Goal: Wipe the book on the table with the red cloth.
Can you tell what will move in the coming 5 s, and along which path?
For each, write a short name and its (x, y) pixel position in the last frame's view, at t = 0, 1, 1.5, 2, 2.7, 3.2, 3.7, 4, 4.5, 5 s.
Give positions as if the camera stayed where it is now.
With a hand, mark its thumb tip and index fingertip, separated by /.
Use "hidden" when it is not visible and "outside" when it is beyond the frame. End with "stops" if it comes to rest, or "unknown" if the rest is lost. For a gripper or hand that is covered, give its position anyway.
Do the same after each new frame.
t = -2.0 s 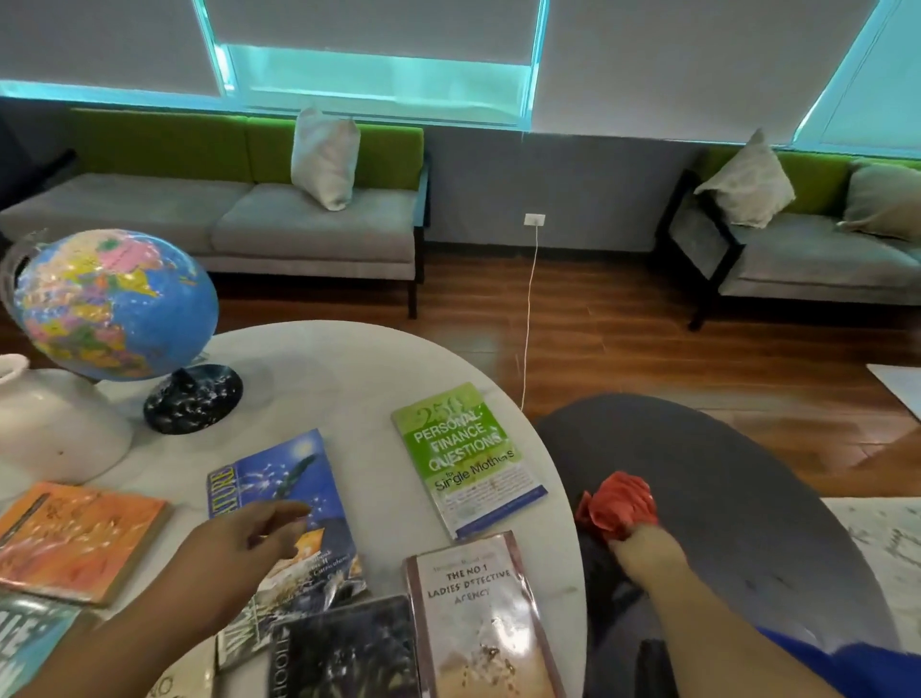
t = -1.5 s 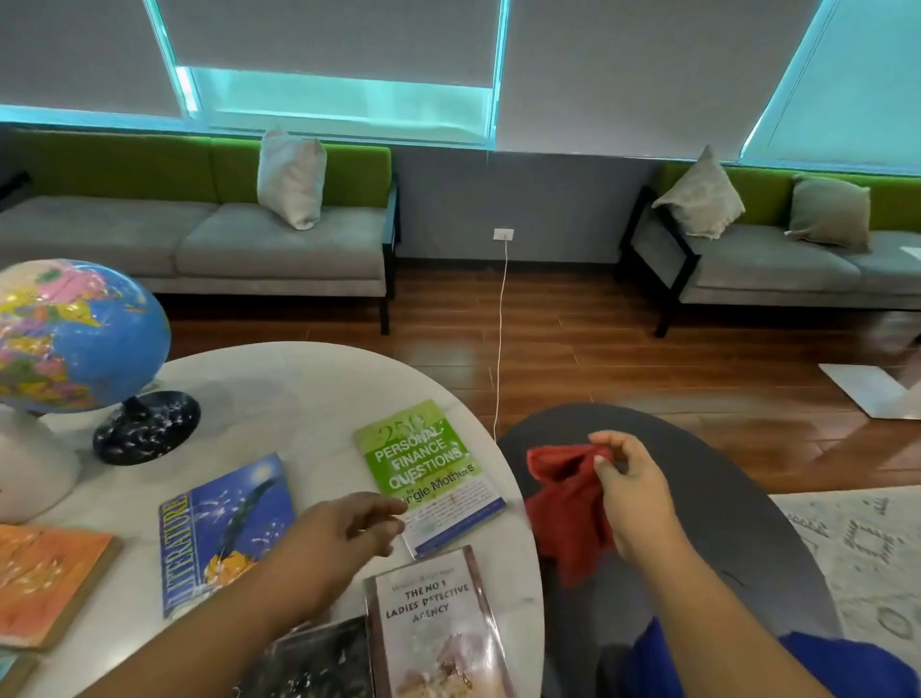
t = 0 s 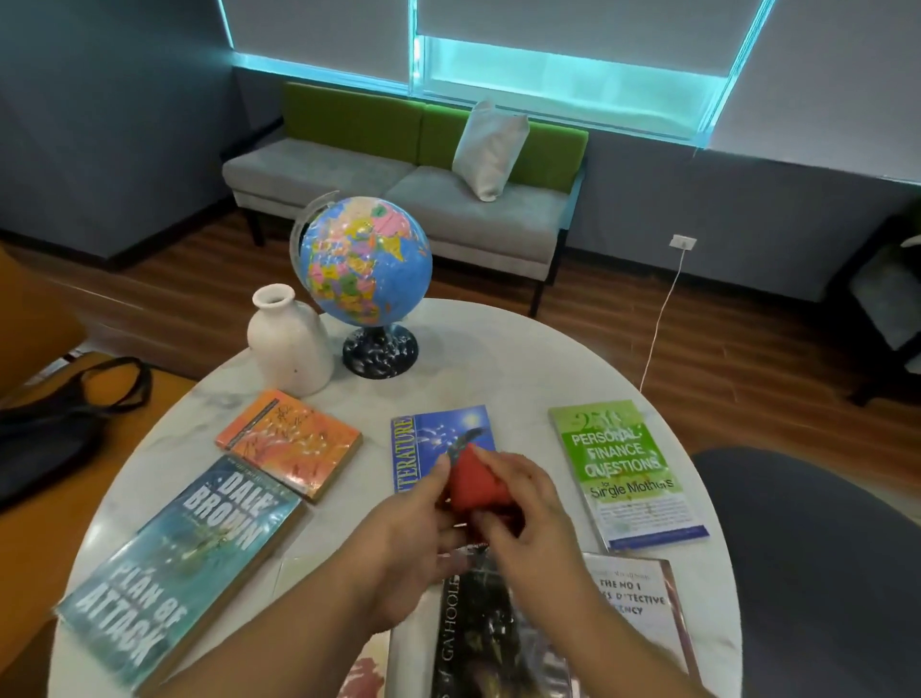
red cloth: (476, 484) (483, 519) (483, 520) (483, 514) (493, 494) (484, 483) (490, 476) (488, 483) (478, 485) (486, 489)
blue World Literature book: (443, 461) (448, 487) stops
left hand: (457, 463)/(494, 480) (422, 553)/(402, 477) (418, 558)/(404, 480) stops
right hand: (471, 514)/(467, 451) (486, 525)/(474, 502) (489, 522)/(493, 511) (492, 515)/(485, 500) (501, 493)/(501, 489) (492, 481)/(498, 475) (505, 478)/(495, 474) (488, 475)/(498, 474) (480, 481)/(490, 474) (485, 488)/(472, 489)

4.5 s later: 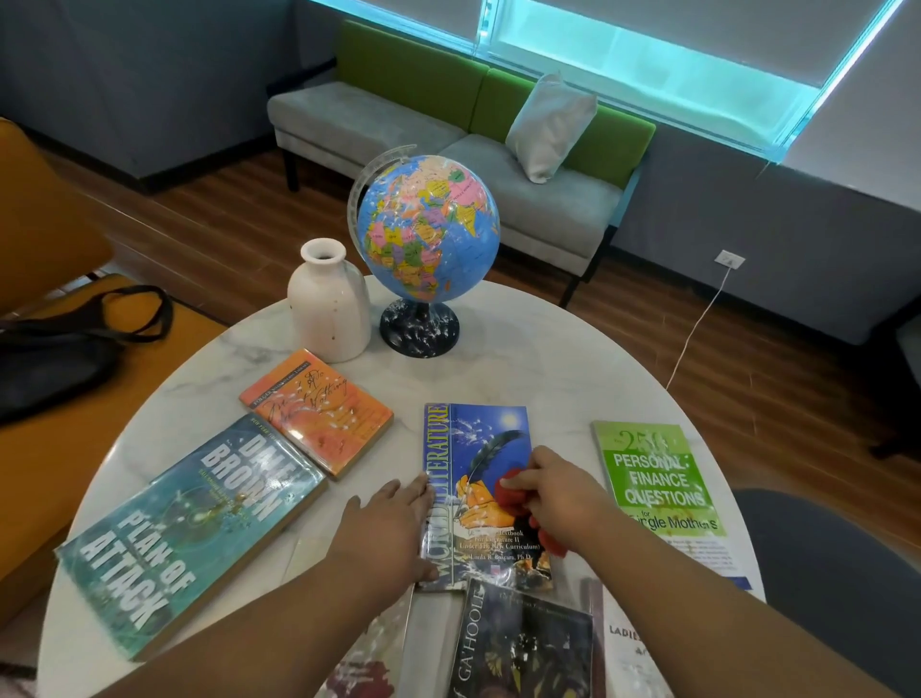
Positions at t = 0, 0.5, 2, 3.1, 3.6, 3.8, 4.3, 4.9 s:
red cloth: (514, 494) (520, 498) (496, 548) (498, 529) (512, 546) (484, 548) (497, 541) (500, 529)
left hand: (438, 564)/(434, 475) (439, 564)/(435, 476) (439, 565)/(434, 476) (439, 565)/(433, 477) (437, 571)/(433, 478) (436, 578)/(434, 477) stops
right hand: (517, 489)/(530, 485) (520, 497)/(505, 495) (502, 537)/(483, 534) (498, 515)/(482, 501) (527, 550)/(509, 549) (500, 563)/(479, 547) (500, 542)/(499, 522) (498, 514)/(495, 504)

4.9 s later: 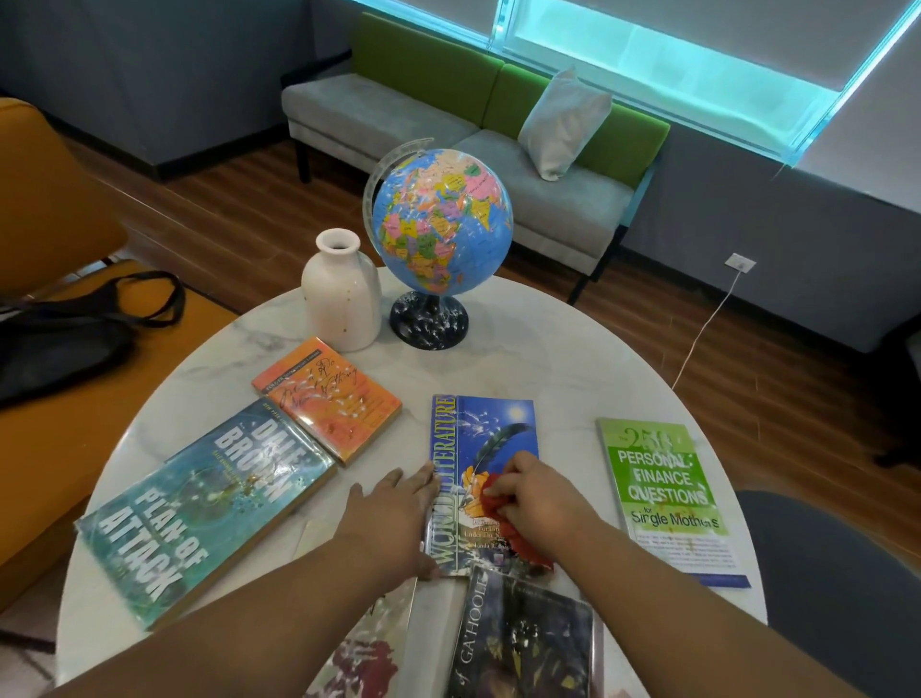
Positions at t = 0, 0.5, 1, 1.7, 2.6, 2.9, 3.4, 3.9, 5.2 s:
red cloth: (504, 520) (510, 508) (505, 512) (485, 486) (491, 516) (505, 520) (492, 519) (489, 519) (472, 506)
right hand: (502, 506)/(500, 495) (511, 499)/(506, 489) (501, 495)/(488, 489) (494, 489)/(474, 475) (491, 500)/(477, 505) (506, 501)/(487, 492) (486, 498)/(471, 493) (484, 500)/(469, 500) (475, 498)/(456, 491)

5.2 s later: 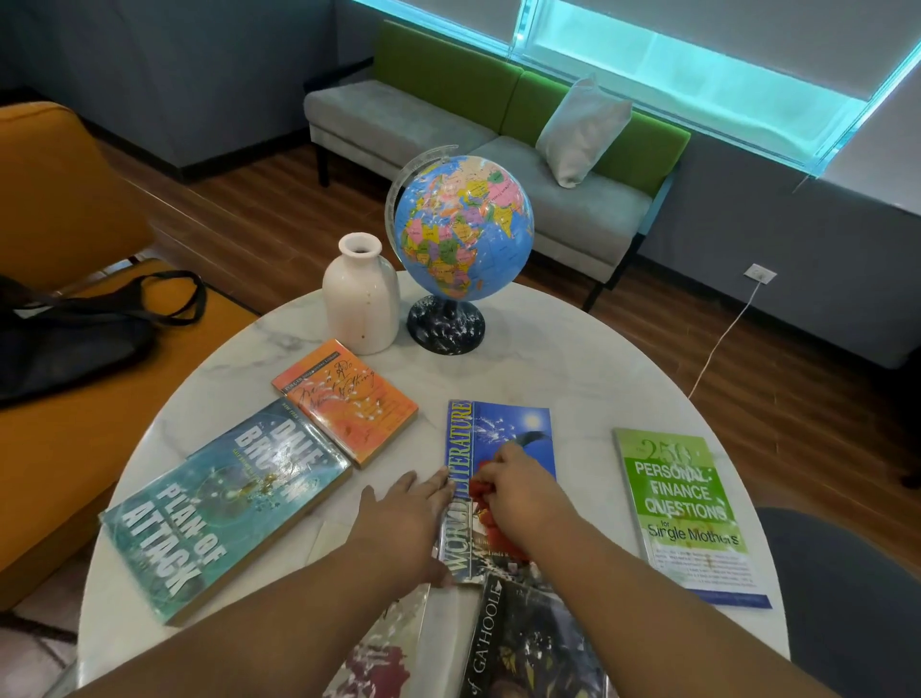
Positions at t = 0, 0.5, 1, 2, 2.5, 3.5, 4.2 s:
red cloth: (486, 512) (586, 527) (604, 545) (618, 537) (523, 513) (559, 498) (510, 514)
blue World Literature book: (498, 488) (505, 489) (515, 469) (516, 468) (524, 477) (528, 490) (530, 480)
left hand: (453, 575)/(454, 472) (453, 571)/(466, 470) (486, 554)/(482, 462) (494, 487)/(447, 405) (496, 514)/(451, 455) stops
right hand: (489, 505)/(471, 496) (587, 503)/(568, 483) (603, 515)/(586, 489) (623, 508)/(608, 482) (521, 523)/(505, 480) (563, 480)/(545, 459) (507, 518)/(485, 496)

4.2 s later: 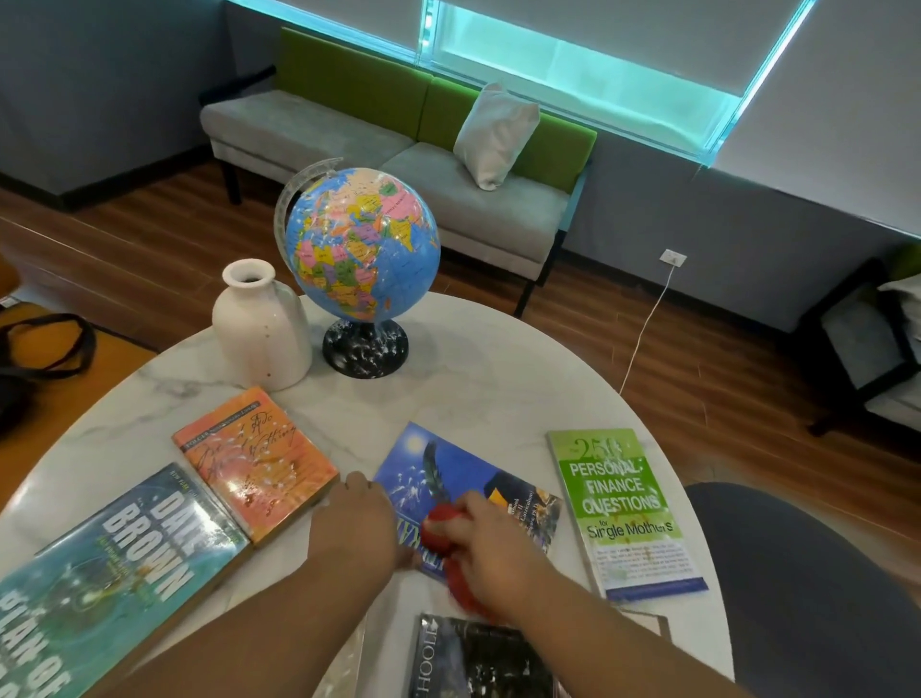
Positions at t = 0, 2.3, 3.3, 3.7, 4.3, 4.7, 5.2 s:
red cloth: (446, 544) (435, 489) (445, 490) (455, 500) (436, 523) (445, 545) (463, 534)
left hand: (429, 541)/(378, 485) (415, 536)/(376, 481) (414, 537)/(376, 480) (411, 536)/(377, 483) (411, 535)/(374, 480) (412, 535)/(370, 478) (399, 532)/(372, 480)
right hand: (443, 550)/(418, 529) (422, 469)/(422, 474) (433, 487)/(442, 478) (450, 478)/(440, 477) (436, 504)/(419, 492) (449, 523)/(427, 514) (462, 509)/(446, 499)

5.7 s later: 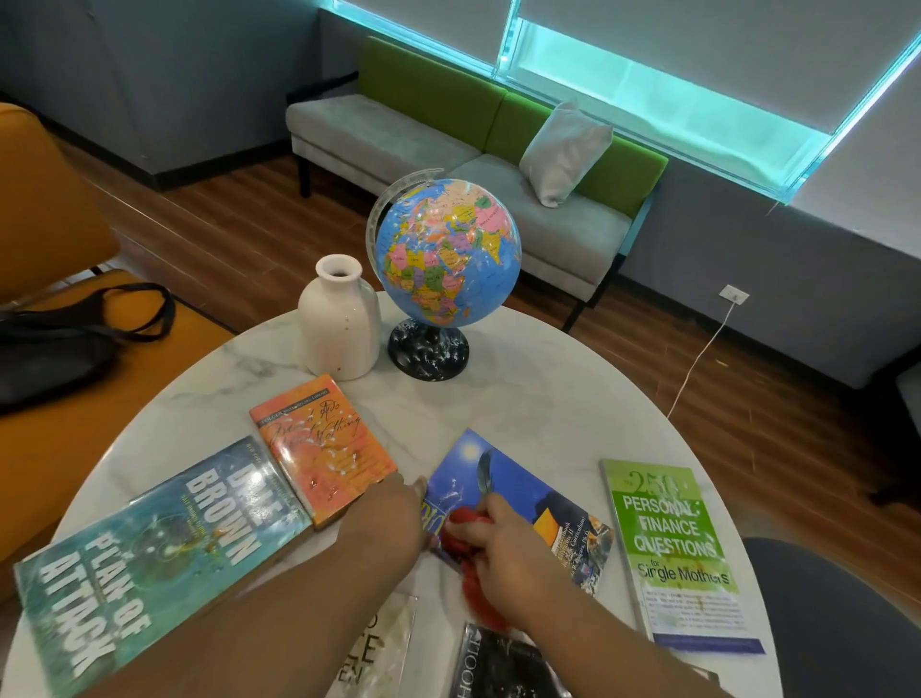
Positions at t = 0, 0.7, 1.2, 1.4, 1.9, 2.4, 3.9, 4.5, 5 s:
red cloth: (466, 556) (475, 543) (466, 518) (480, 510) (451, 513) (474, 513) (437, 525) (432, 480) (439, 542)
left hand: (441, 533)/(426, 473) (440, 533)/(424, 471) (439, 535)/(424, 476) (439, 533)/(425, 472) (430, 528)/(423, 468) (415, 516)/(423, 472) (403, 510)/(405, 503) (411, 516)/(405, 508) (412, 517)/(405, 506)
right hand: (464, 545)/(434, 527) (480, 526)/(454, 510) (470, 518)/(450, 522) (473, 504)/(471, 513) (462, 506)/(437, 492) (482, 499)/(464, 492) (445, 507)/(414, 492) (439, 482)/(415, 475) (437, 543)/(415, 515)

